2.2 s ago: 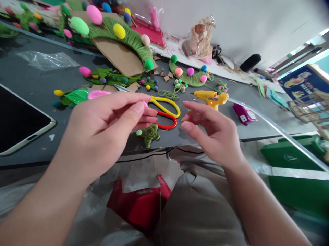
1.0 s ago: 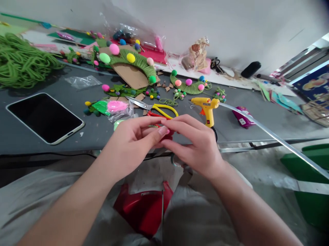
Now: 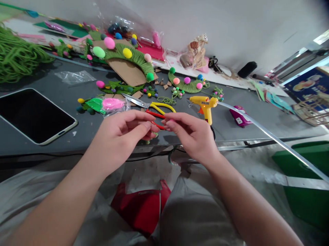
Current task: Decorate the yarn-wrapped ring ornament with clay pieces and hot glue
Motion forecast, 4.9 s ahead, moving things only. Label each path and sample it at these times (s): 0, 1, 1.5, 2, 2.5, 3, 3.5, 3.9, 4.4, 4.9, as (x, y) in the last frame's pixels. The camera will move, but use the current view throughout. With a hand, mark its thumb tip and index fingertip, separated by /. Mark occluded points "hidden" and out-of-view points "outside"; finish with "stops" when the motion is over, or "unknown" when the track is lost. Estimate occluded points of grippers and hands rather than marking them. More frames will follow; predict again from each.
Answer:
pink clay ball: hidden (168, 122) (161, 133) (161, 128) (160, 128) (160, 128) (157, 128) (155, 127) hidden hidden
left hand: (158, 124)/(157, 122) (158, 125)/(157, 123) (163, 131)/(162, 123) (164, 128)/(161, 122) (161, 128)/(157, 123) (160, 128)/(157, 125) (160, 133)/(154, 127) (161, 128)/(160, 125) (155, 126)/(154, 130) (149, 123)/(149, 118)
right hand: (168, 124)/(163, 123) (166, 127)/(162, 121) (159, 137)/(157, 129) (160, 133)/(159, 131) (163, 130)/(162, 133) (165, 131)/(159, 128) (169, 126)/(169, 134) (181, 114)/(176, 110) (185, 110)/(183, 111) (182, 110)/(179, 110)

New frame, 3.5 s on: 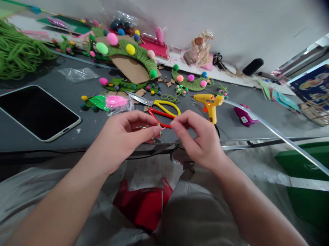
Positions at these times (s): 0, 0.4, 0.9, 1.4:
left hand: (165, 131)/(159, 125) (166, 126)/(165, 122) (160, 124)/(159, 127) (154, 120)/(154, 115)
right hand: (174, 124)/(174, 132) (186, 112)/(181, 107) (190, 108)/(188, 109) (186, 108)/(183, 108)

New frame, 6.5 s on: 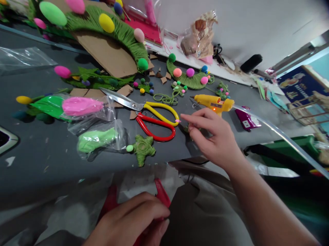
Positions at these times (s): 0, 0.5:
right hand: (192, 127)/(179, 118) (157, 185)/(155, 160)

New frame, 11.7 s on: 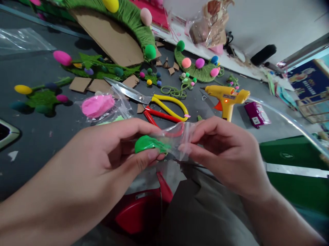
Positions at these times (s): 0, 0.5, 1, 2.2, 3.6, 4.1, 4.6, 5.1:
plastic bag of dark green clay: (157, 143) (161, 143) (160, 146) (167, 140) hidden (104, 78) stops
small green clay ball: hidden hidden hidden hidden (194, 130) (191, 146) (186, 142) (182, 138)
right hand: (180, 154)/(195, 145) (179, 148)/(182, 148) (176, 151)/(179, 152) (177, 151)/(176, 141) (197, 131)/(197, 129) (174, 151)/(179, 149) (181, 141)/(180, 139) (180, 142)/(171, 135)

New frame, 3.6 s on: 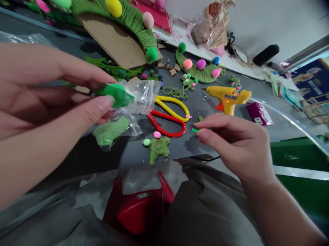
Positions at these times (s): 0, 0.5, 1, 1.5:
small green clay ball: (195, 130) (192, 146) (187, 142) (183, 138)
right hand: (198, 131)/(198, 129) (175, 151)/(180, 149) (182, 141)/(181, 139) (181, 142)/(172, 135)

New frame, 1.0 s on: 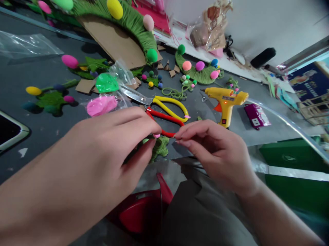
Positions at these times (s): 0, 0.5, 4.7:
yellow hot glue gun: (226, 98) (226, 98) (209, 175)
right hand: (180, 141)/(180, 139) (180, 141)/(171, 134) (193, 189)/(188, 183)

